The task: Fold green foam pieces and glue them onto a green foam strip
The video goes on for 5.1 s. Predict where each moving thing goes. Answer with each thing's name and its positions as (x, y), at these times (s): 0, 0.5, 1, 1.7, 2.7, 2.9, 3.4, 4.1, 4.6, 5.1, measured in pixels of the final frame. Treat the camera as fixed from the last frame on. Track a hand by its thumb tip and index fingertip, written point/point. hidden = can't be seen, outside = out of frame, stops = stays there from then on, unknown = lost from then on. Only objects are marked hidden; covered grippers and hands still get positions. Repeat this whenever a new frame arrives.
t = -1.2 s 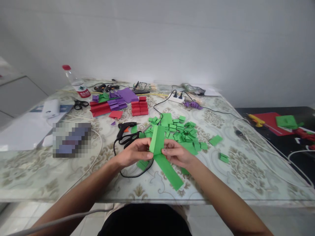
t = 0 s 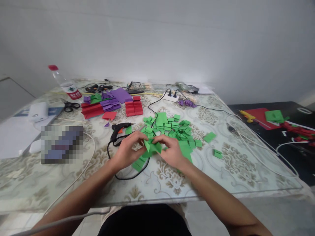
green foam strip: (152, 146) (151, 149) (149, 144) (149, 141) (150, 139) (151, 138) (153, 138) (155, 138) (153, 141) (153, 143)
left hand: (146, 145)/(147, 142) (143, 150)/(147, 145) (145, 146)/(146, 144) (146, 142)/(143, 141) (141, 137)/(144, 137) (145, 137)/(145, 141) (149, 144)/(147, 138) stops
right hand: (153, 146)/(153, 145) (156, 148)/(151, 147) (153, 146)/(153, 144) (149, 145)/(155, 138) (150, 144)/(153, 139) (150, 143)/(154, 139) (152, 141)/(158, 140) (152, 139)/(161, 141) (152, 140)/(159, 137) (151, 142)/(152, 134)

